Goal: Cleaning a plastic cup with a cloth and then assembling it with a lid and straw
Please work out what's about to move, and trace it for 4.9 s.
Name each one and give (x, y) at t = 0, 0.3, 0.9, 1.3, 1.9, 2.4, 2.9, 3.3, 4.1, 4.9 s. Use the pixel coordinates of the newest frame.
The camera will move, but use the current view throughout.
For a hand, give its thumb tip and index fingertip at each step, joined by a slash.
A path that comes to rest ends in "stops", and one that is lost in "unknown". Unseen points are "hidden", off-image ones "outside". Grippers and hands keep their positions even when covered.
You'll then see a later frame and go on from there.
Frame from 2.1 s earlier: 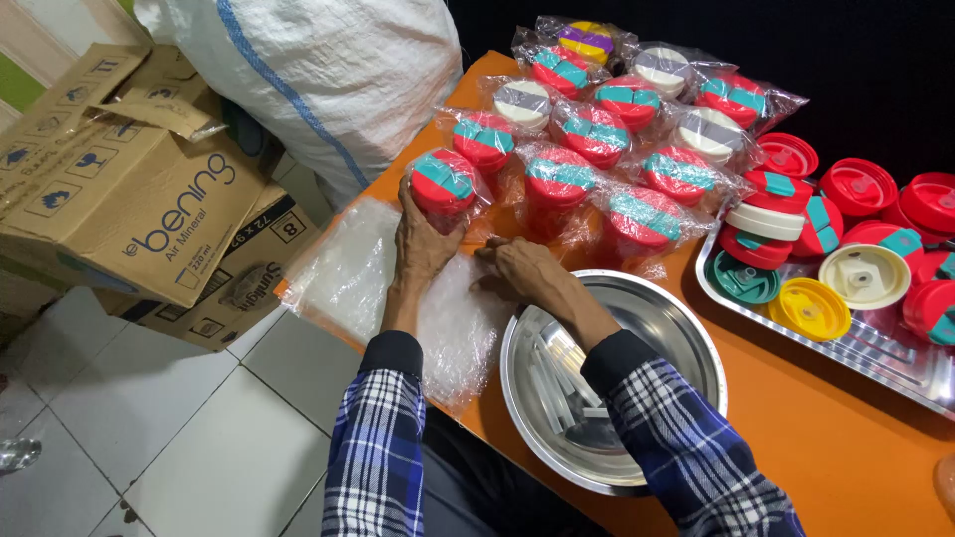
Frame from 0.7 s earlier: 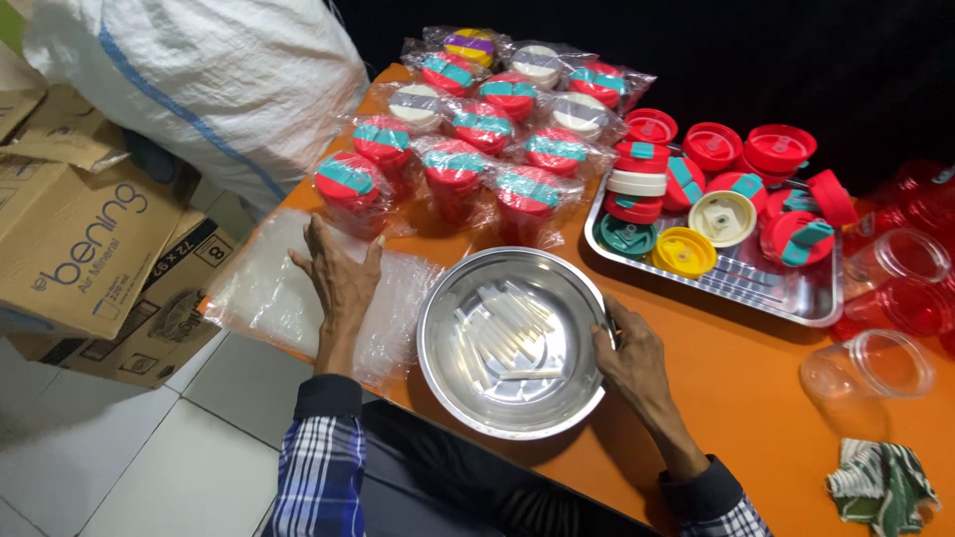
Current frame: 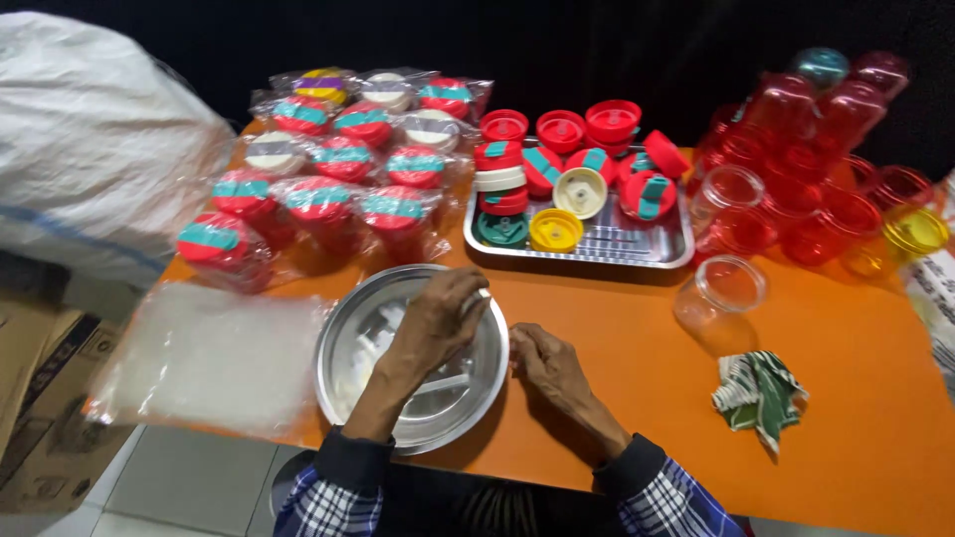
clear plastic cup: (719, 295) (719, 295) (719, 295) (719, 295) (721, 301) (643, 315) (637, 315) (631, 323) (596, 302) (577, 299)
green and white patterned cloth: (758, 394) (758, 394) (758, 394) (758, 394) (758, 394) (758, 394) (758, 394) (758, 394) (706, 382) (569, 326)
left hand: (488, 304)/(489, 286) (533, 319)/(527, 314) (595, 335)/(599, 304) (644, 314)/(671, 279) (653, 334)/(674, 304) (611, 300)/(611, 294) (609, 291)/(622, 304) (600, 284)/(609, 304) (568, 277)/(573, 274) (570, 283)/(554, 276)
right hand: (514, 334)/(505, 334) (539, 329)/(535, 342) (584, 352)/(577, 354) (687, 324)/(741, 321) (693, 304)/(765, 287) (637, 337)/(694, 298) (644, 339)/(679, 291) (613, 350)/(670, 308) (725, 399)/(717, 375) (578, 351)/(567, 307)

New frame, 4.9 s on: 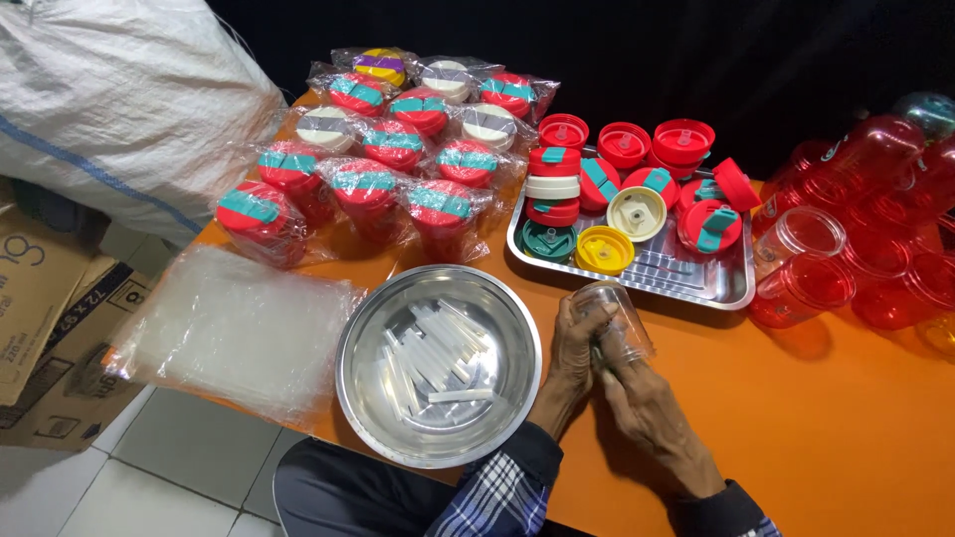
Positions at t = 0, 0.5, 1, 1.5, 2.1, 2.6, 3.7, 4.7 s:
clear plastic cup: (613, 324) (614, 330) (619, 334) (612, 339) (622, 342) (623, 340) (609, 331) (621, 337)
green and white patterned cloth: (603, 352) (603, 351) (610, 348) (612, 353) (616, 355) (613, 352) (627, 329) (630, 330)
left hand: (611, 307)/(593, 296) (626, 303)/(607, 311) (598, 311)/(598, 300) (587, 307)/(615, 304) (588, 304)/(604, 316) (591, 293)/(608, 319) (596, 291)/(603, 296) (607, 300)/(622, 309)
right hand: (607, 379)/(602, 332) (588, 358)/(583, 305) (659, 382)/(616, 319) (674, 380)/(610, 329) (651, 386)/(611, 330) (629, 383)/(605, 327) (623, 374)/(619, 345) (638, 361)/(637, 326)

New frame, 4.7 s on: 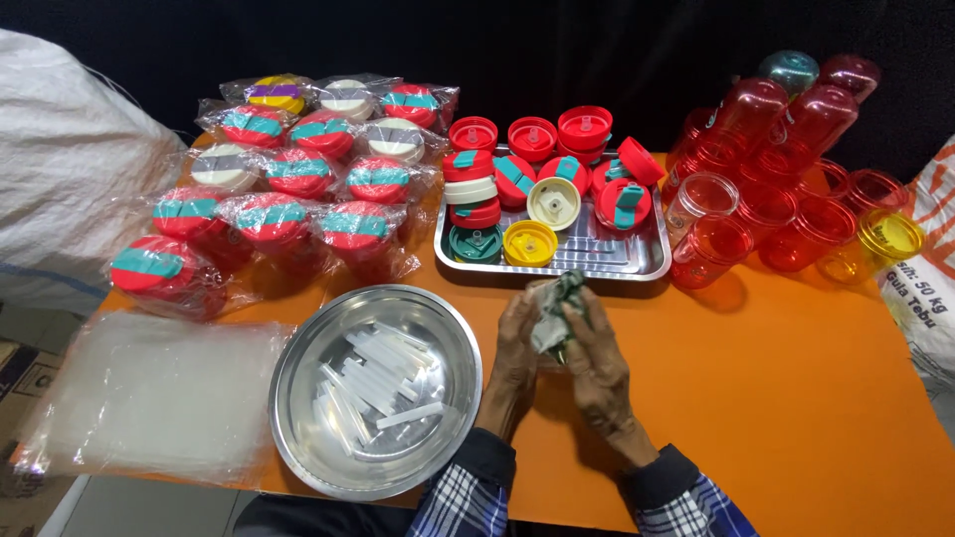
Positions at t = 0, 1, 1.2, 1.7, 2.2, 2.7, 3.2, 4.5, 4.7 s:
clear plastic cup: (552, 321) (559, 318) (576, 327) (579, 335) (577, 327) (578, 335) (559, 317) (557, 329) (544, 319)
green and white patterned cloth: (557, 313) (560, 332) (601, 317) (614, 319) (616, 310) (617, 307) (576, 329) (570, 344) (573, 333)
left hand: (533, 288)/(550, 293) (539, 292)/(558, 286) (581, 326)/(575, 303) (569, 322)/(580, 304) (566, 314)/(575, 282) (564, 323)/(582, 301) (561, 294)/(570, 284) (549, 297)/(548, 298) (534, 293)/(529, 294)
right hand: (570, 341)/(564, 308) (586, 349)/(585, 332) (609, 325)/(616, 314) (633, 318)/(628, 287) (623, 312)/(636, 282) (623, 307)/(618, 280) (582, 343)/(585, 307) (577, 349)/(569, 343) (606, 343)/(601, 321)

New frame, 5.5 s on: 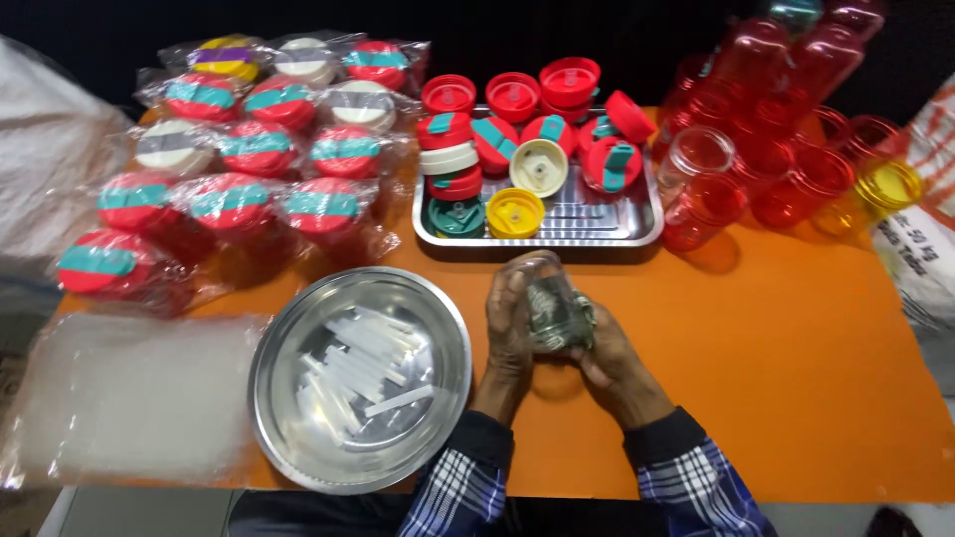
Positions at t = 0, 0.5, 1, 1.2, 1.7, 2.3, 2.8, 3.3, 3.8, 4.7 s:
clear plastic cup: (543, 301) (525, 286) (569, 299) (581, 302) (603, 314) (683, 291) (697, 281) (686, 282) stops
green and white patterned cloth: (560, 319) (573, 322) (662, 346) (670, 346) (662, 340) (662, 340) (662, 340) (662, 340) (578, 325) (563, 342)
left hand: (522, 272)/(535, 256) (491, 266)/(503, 269) (567, 290)/(523, 267) (588, 295)/(537, 266) (565, 283)/(580, 287) (620, 319)/(612, 291) (636, 333)/(650, 320) (584, 301)/(591, 310) (535, 285)/(538, 278) (535, 252)/(521, 229)
right hand: (567, 308)/(554, 304) (555, 321)/(553, 315) (662, 356)/(654, 353) (666, 356)/(660, 356) (585, 348)/(660, 280) (647, 304)/(713, 276) (668, 291)/(729, 276) (671, 329)/(734, 319) (573, 354)/(587, 345) (545, 181)/(555, 182)

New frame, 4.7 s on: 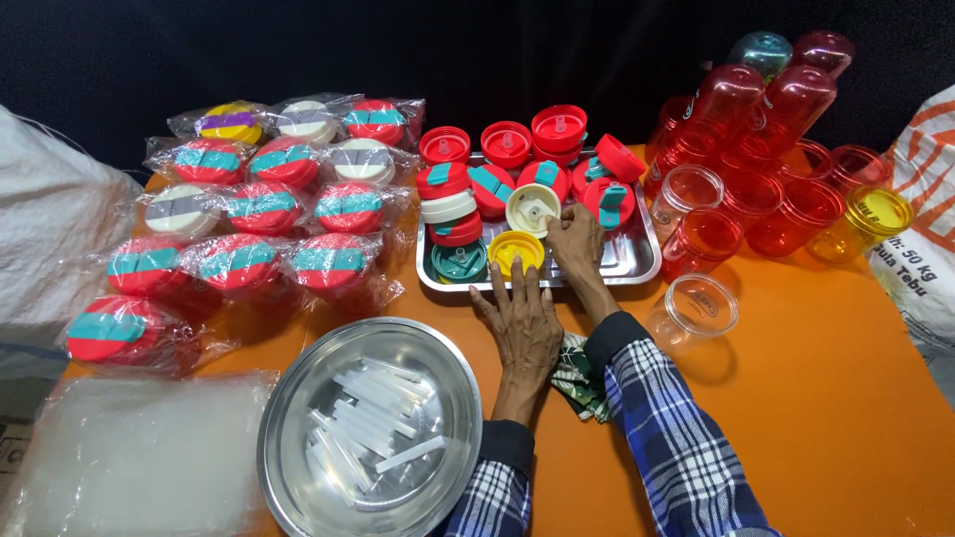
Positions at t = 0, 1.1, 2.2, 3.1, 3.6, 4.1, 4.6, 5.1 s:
green and white patterned cloth: (580, 379) (580, 379) (594, 366) (534, 316) (527, 334) (535, 335) (575, 311) (545, 327)
cream cup lid: (533, 210) (539, 216) (540, 338) (527, 333) (515, 321) (521, 324) (528, 331) (532, 339)
left hand: (546, 289)/(531, 267) (538, 298)/(513, 266) (520, 327)/(527, 301) (483, 307)/(533, 299) (484, 304)/(512, 291) (485, 304)/(516, 302) (486, 311)/(512, 312) (503, 311)/(535, 310)
right hand: (550, 218)/(559, 218) (566, 207)/(567, 212) (576, 408)/(586, 369) (527, 346)/(536, 322) (536, 391)/(507, 357) (535, 350)/(537, 311) (583, 311)/(582, 307) (552, 358)/(547, 323)

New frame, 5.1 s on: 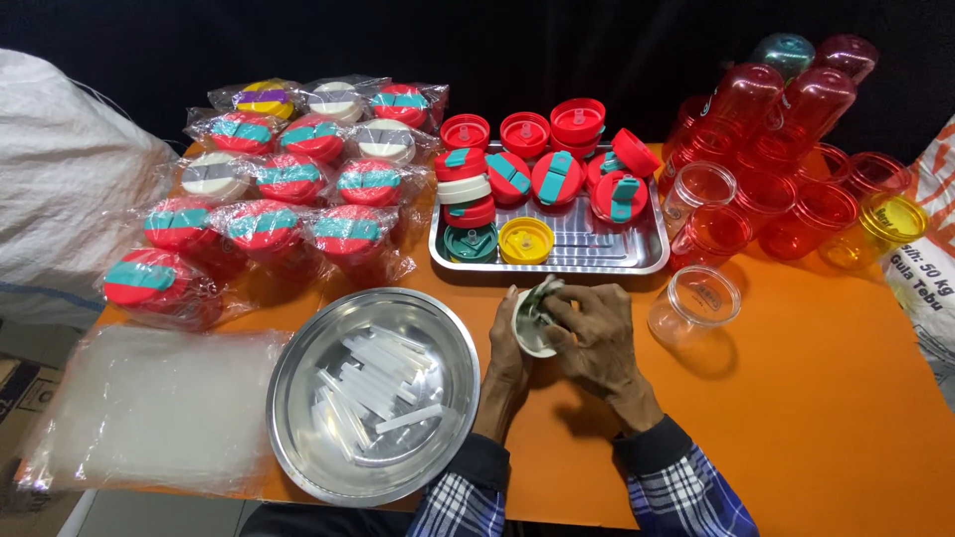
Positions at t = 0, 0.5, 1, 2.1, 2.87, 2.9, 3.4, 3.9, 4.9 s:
green and white patterned cloth: (542, 303) (526, 316) (537, 320) (536, 311) (540, 314) (541, 315) (585, 281) (551, 297) (567, 294)
cream cup lid: (533, 322) (528, 311) (523, 313) (535, 314) (521, 309) (524, 311) (519, 303) (536, 312) (532, 299)
left hand: (506, 293)/(538, 294) (489, 285)/(519, 300) (490, 284)/(519, 284) (506, 280)/(531, 296) (485, 288)/(518, 288) (488, 287)/(519, 287) (486, 280)/(509, 283) (528, 297)/(535, 283) (511, 288)/(526, 275)
right hand: (546, 333)/(545, 303) (538, 364)/(523, 342) (570, 330)/(548, 343) (545, 343)/(532, 339) (536, 332)/(545, 319) (534, 332)/(545, 319) (592, 293)/(595, 276) (561, 312)/(555, 292) (567, 314)/(572, 284)

